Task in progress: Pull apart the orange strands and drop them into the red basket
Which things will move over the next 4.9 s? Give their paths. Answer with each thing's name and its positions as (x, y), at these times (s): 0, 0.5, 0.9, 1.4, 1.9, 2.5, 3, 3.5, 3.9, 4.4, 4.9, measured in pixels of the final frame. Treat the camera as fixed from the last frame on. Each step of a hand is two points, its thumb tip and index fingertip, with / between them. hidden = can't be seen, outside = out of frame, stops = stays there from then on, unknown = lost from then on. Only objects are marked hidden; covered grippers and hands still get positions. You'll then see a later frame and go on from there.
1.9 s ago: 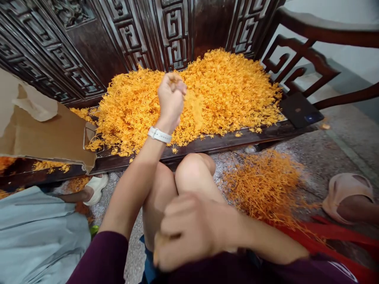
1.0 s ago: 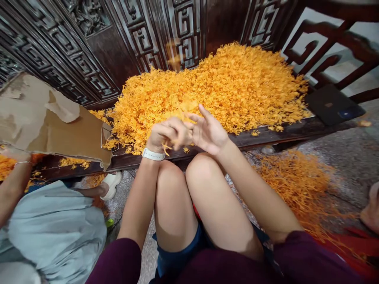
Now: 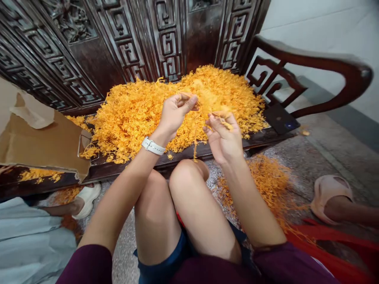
orange plastic flower sprig: (213, 113) (221, 108) (196, 87) (207, 96) (188, 156) (223, 115) (231, 163) (246, 173) (274, 160) (322, 189) (282, 131)
left hand: (202, 92)/(195, 101) (210, 96)/(199, 106) (206, 107)/(199, 109) (213, 93)/(204, 105) (172, 83)/(169, 92) (239, 114)/(227, 119) unknown
right hand: (209, 119)/(218, 116) (234, 102)/(236, 96) (221, 96)/(224, 100) (204, 111)/(204, 121) (188, 144)/(177, 153) (219, 123)/(220, 119) (242, 161)/(242, 167) (258, 183)/(251, 188) (292, 179)/(287, 182) (322, 178)/(338, 167) (307, 120)/(305, 112)

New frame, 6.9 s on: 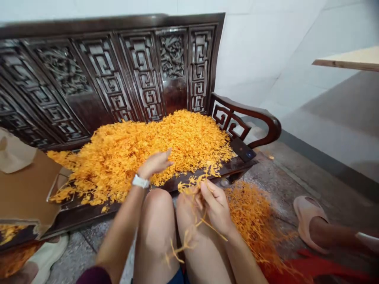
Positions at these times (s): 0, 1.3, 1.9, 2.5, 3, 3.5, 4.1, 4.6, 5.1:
orange plastic flower sprig: (197, 201) (189, 203) (180, 203) (189, 200) (214, 195) (209, 184) (200, 171) (183, 163) (181, 160)
left hand: (176, 158)/(174, 148) (171, 151)/(172, 146) (159, 121)/(160, 132) (173, 143)/(171, 140) (212, 179)/(206, 174) (203, 162)/(207, 167) (184, 151)/(186, 150) (195, 160)/(192, 160) (184, 149)/(185, 151)
right hand: (199, 177)/(194, 189) (190, 161)/(187, 175) (175, 168)/(181, 187) (198, 155)/(193, 171) (237, 159)/(228, 176) (231, 163)/(221, 171) (205, 184)/(209, 162) (182, 173)/(181, 160) (172, 169)/(174, 172)

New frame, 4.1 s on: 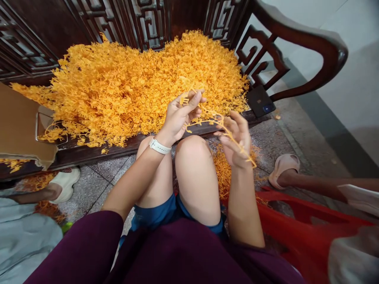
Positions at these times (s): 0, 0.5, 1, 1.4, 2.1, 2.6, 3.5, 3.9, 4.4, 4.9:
orange plastic flower sprig: (216, 122) (196, 111) (193, 109) (186, 115) (188, 202) (204, 98) (208, 100) (221, 103) (190, 242) (256, 94)
left hand: (200, 94)/(202, 94) (217, 106)/(210, 107) (202, 90)/(202, 94) (196, 89)/(200, 89) (165, 78)/(167, 87) (195, 92)/(197, 96) (201, 96)/(204, 103) (202, 102)/(206, 105) (193, 91)/(199, 96) (200, 104)/(204, 105)
right hand: (219, 138)/(229, 112) (193, 123)/(193, 108) (179, 120)/(180, 123) (181, 124)/(180, 111) (189, 216)/(193, 207) (207, 98)/(207, 101) (219, 94)/(187, 118) (223, 104)/(228, 110) (194, 230)/(203, 218) (248, 94)/(247, 105)

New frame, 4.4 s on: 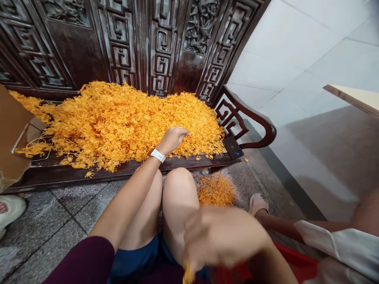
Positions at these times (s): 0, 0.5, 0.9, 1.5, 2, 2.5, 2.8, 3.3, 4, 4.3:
orange plastic flower sprig: (188, 272) (230, 146) (199, 157) (217, 144) (207, 157) (234, 216) (225, 154) (213, 146) (206, 190) (175, 179)
left hand: (186, 132)/(190, 136) (191, 142)/(194, 144) (192, 140)/(196, 145) (188, 143)/(192, 145) (195, 151)/(196, 154) (181, 135)/(184, 138) (203, 134)/(207, 142) (220, 152)/(217, 155) (224, 179)/(207, 177) (194, 144)/(186, 146)
right hand: (193, 256)/(197, 248) (226, 145)/(225, 151) (201, 193)/(204, 204) (221, 141)/(216, 141) (211, 158)/(214, 161) (252, 219)/(249, 221) (233, 146)/(229, 152) (223, 145)/(218, 147) (232, 173)/(226, 176) (200, 209)/(198, 209)

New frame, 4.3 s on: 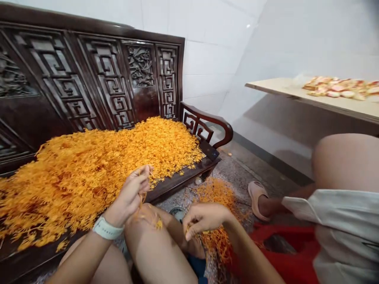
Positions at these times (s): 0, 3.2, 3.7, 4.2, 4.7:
orange plastic flower sprig: hidden hidden (125, 133) (130, 124) (137, 105)
right hand: (185, 233)/(187, 231) (112, 158)/(113, 151) (125, 131)/(126, 134) (136, 115)/(135, 116) (148, 90)/(149, 93)

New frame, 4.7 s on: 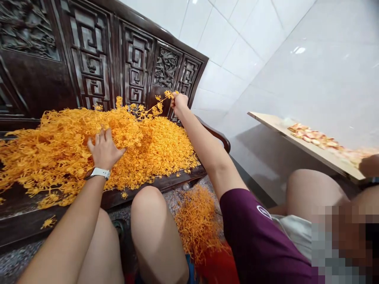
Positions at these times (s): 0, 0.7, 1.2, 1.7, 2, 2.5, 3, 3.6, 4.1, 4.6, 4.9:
orange plastic flower sprig: (159, 103) (150, 137) (172, 123) (204, 124) (202, 116) (203, 130) (216, 134) (174, 128) (167, 144) (163, 167) (160, 163)
left hand: (127, 146)/(110, 129) (131, 141)/(132, 141) (127, 148)/(126, 139) (108, 142)/(85, 126) (137, 138)/(129, 125) (190, 142)/(189, 143) (168, 146)/(170, 149) (148, 145)/(142, 147) (165, 142)/(160, 142) (165, 151)/(166, 148) (162, 148)/(162, 151)
right hand: (173, 93)/(174, 96) (160, 129)/(163, 131) (182, 130)/(185, 131) (216, 99)/(220, 103) (220, 98)/(224, 102) (203, 109)/(210, 116) (223, 113)/(221, 123) (181, 132)/(183, 134) (169, 139)/(172, 138) (172, 138)/(168, 141) (171, 132)/(168, 142)

